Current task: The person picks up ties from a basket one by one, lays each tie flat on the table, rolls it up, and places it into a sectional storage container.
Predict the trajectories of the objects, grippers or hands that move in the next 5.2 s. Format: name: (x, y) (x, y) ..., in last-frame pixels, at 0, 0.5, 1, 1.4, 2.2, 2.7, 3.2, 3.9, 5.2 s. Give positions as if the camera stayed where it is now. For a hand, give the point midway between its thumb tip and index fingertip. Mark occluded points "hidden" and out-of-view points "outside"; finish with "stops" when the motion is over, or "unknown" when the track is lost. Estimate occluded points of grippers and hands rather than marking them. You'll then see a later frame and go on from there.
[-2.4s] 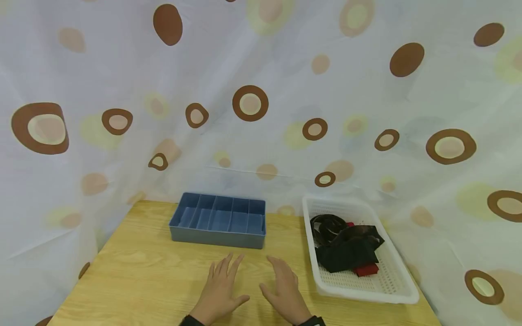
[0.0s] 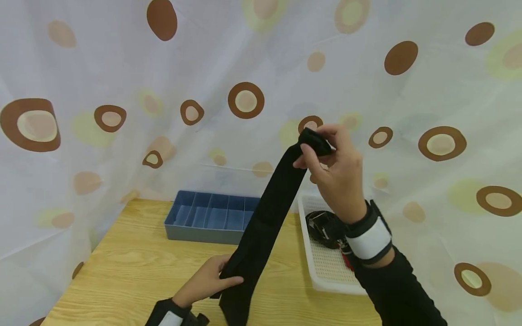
black necktie: (266, 222) (203, 281) (215, 282) (200, 284) (200, 285) (198, 286) (226, 278) (217, 290) (224, 289)
left hand: (251, 262) (164, 280) (189, 271) (265, 271) (269, 286) (255, 278) (233, 276) (198, 295) (207, 313)
right hand: (311, 145) (289, 240) (291, 257) (281, 262) (278, 267) (279, 260) (283, 247) (274, 251) (264, 252)

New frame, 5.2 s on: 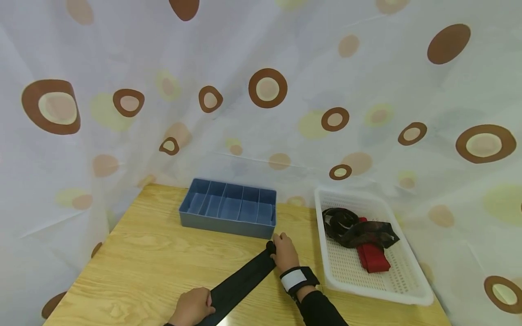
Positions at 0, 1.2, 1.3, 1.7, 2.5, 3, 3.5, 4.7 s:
black necktie: (238, 284) (240, 283) (240, 284) (241, 284) (245, 289) (245, 294) (242, 295) (238, 295)
left hand: (219, 303) (236, 300) (236, 300) (236, 301) (251, 306) (251, 307) unknown
right hand: (277, 246) (267, 252) (264, 254) (261, 256) (255, 263) (255, 273) (254, 276) (246, 293)

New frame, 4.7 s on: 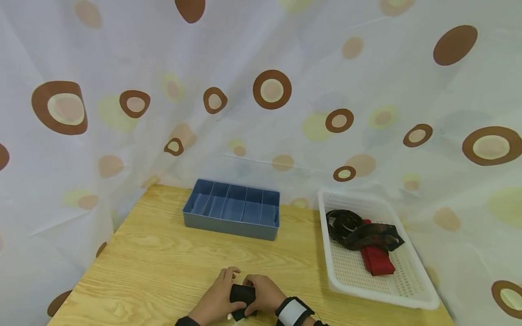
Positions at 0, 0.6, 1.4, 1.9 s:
black necktie: (241, 296) (235, 275) (233, 261) hidden
left hand: (251, 287) (245, 264) (237, 249) unknown
right hand: (249, 295) (248, 262) (242, 249) unknown

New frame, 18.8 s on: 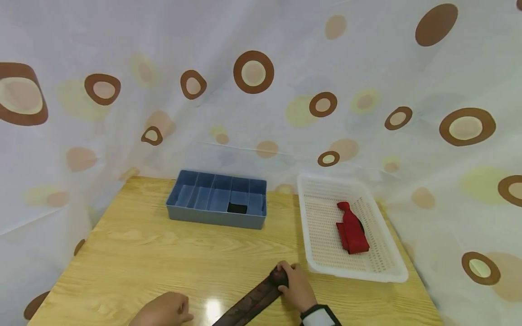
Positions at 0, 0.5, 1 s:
brown patterned necktie: (253, 302) (225, 276) (225, 276)
left hand: (199, 309) (239, 242) (237, 248)
right hand: (283, 273) (246, 245) (244, 243)

